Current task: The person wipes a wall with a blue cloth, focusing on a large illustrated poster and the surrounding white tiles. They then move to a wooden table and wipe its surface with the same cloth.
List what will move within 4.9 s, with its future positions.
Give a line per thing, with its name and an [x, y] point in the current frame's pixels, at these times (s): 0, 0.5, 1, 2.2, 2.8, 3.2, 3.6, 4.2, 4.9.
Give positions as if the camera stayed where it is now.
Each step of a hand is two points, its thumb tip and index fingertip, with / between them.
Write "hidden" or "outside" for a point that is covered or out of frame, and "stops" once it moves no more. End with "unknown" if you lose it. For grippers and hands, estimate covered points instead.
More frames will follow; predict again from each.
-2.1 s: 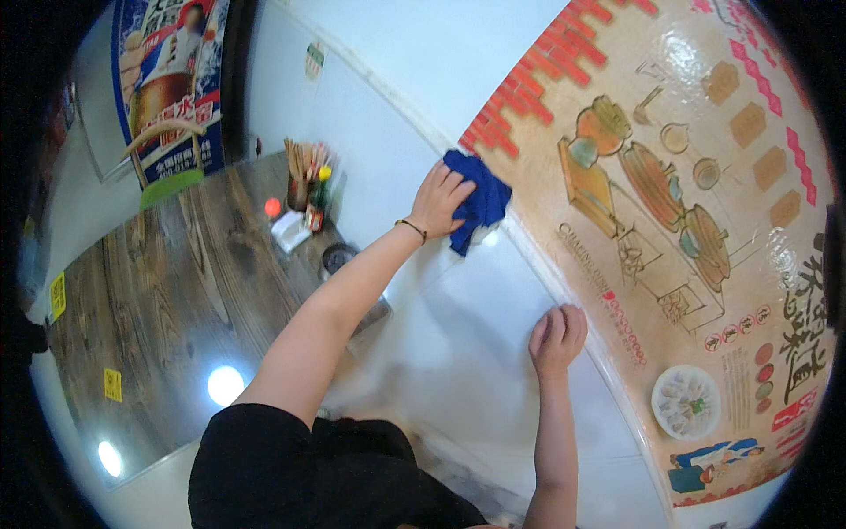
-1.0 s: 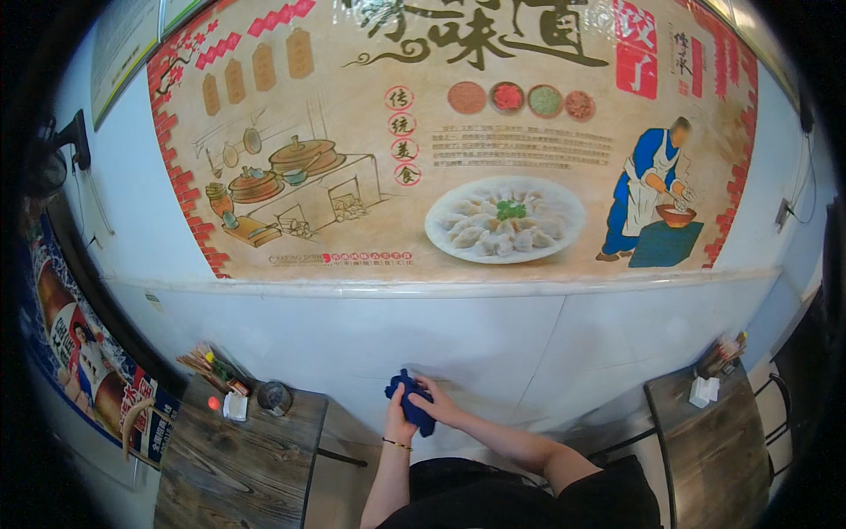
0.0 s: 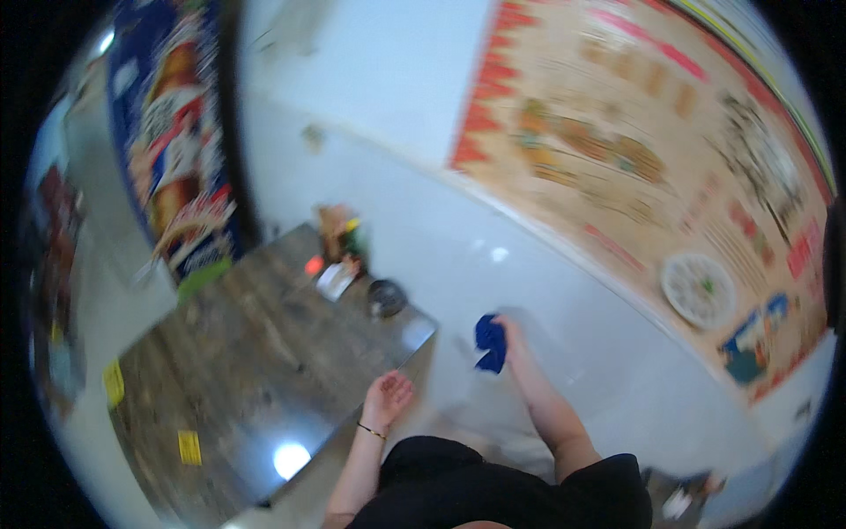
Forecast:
blue cleaning cloth: [490, 343] [452, 229] [373, 222] [321, 393] [249, 487] [324, 359] [230, 429] [186, 477] [182, 383]
left hand: [385, 379]/[394, 377] [261, 457]/[268, 453] outside outside unknown
right hand: [500, 320]/[493, 321] [452, 233]/[444, 222] [370, 230]/[367, 224] [329, 406]/[318, 393] [256, 486]/[248, 487] [324, 367]/[319, 351] [237, 447]/[225, 428] [196, 483]/[187, 477] [184, 396]/[182, 380]

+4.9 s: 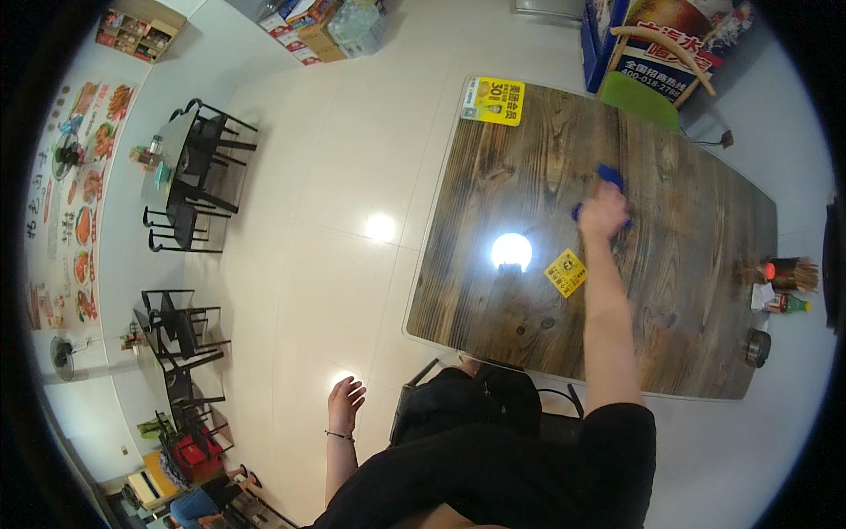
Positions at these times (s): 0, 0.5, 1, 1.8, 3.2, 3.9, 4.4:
blue cleaning cloth: [605, 193] [458, 254] [518, 301] [480, 168] [519, 157] [661, 163] [599, 138]
left hand: [345, 380]/[351, 377] [330, 343]/[338, 341] [267, 298]/[275, 297] [282, 209]/[290, 211] [425, 2]/[428, 10] outside [622, 33]/[620, 39]
right hand: [595, 204]/[607, 190] [470, 265]/[464, 248] [506, 309]/[525, 296] [459, 176]/[476, 161] [511, 149]/[525, 161] [646, 147]/[667, 164] [589, 123]/[606, 140]

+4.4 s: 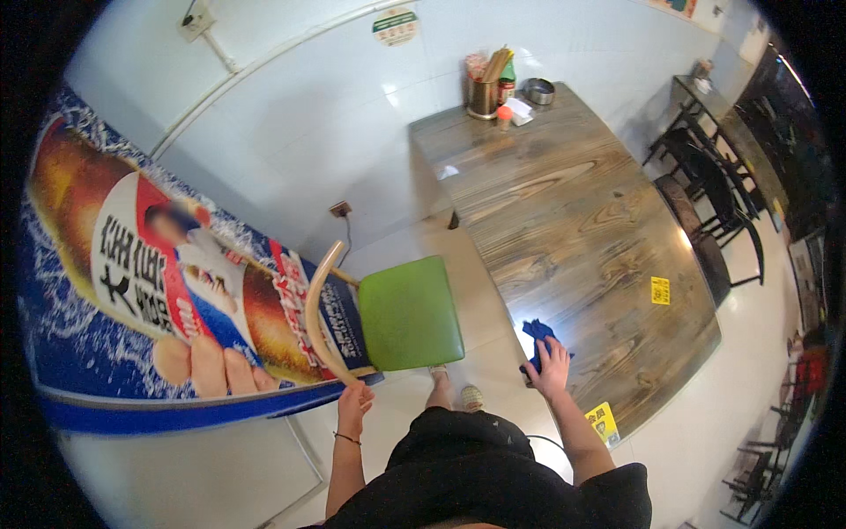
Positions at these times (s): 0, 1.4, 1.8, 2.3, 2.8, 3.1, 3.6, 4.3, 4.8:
blue cleaning cloth: [541, 346] [543, 311] [551, 282] [453, 155] [462, 128] [462, 128] [446, 128] [523, 235] [426, 134]
left hand: [358, 384]/[364, 383] [557, 350]/[570, 327] [551, 321]/[562, 309] [471, 166]/[472, 154] [480, 139]/[483, 127] [483, 134]/[480, 122] [460, 133]/[460, 122] [538, 256]/[541, 244] [444, 137]/[440, 127]
right hand: [527, 363]/[540, 339] [588, 420]/[618, 405] [577, 390]/[604, 373] [560, 313]/[589, 276] [552, 315]/[582, 281] stops

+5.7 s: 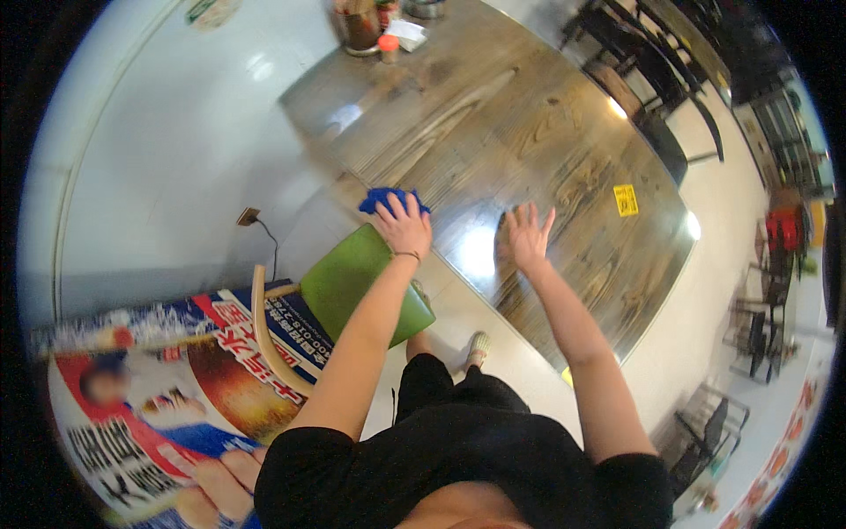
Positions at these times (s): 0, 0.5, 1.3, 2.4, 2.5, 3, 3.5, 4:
blue cleaning cloth: [393, 204] [471, 274] [366, 380] [371, 383] [362, 366] [365, 316] [406, 297] [279, 196]
wooden chair with green seat: [341, 294] [341, 294] [418, 313] [460, 297] [460, 295] [470, 296] stops
left hand: [424, 214]/[409, 195] [491, 290]/[494, 271] [358, 390]/[354, 390] [364, 383]/[354, 366] [355, 365]/[346, 349] [348, 296]/[355, 297] [404, 274]/[420, 257] [245, 162]/[240, 143]
right hand: [504, 250]/[512, 214] [584, 339]/[597, 317] [529, 345]/[526, 327] [420, 362]/[423, 335] [404, 346]/[412, 325] [386, 287]/[364, 298] [426, 257]/[381, 256] [296, 160]/[261, 161]

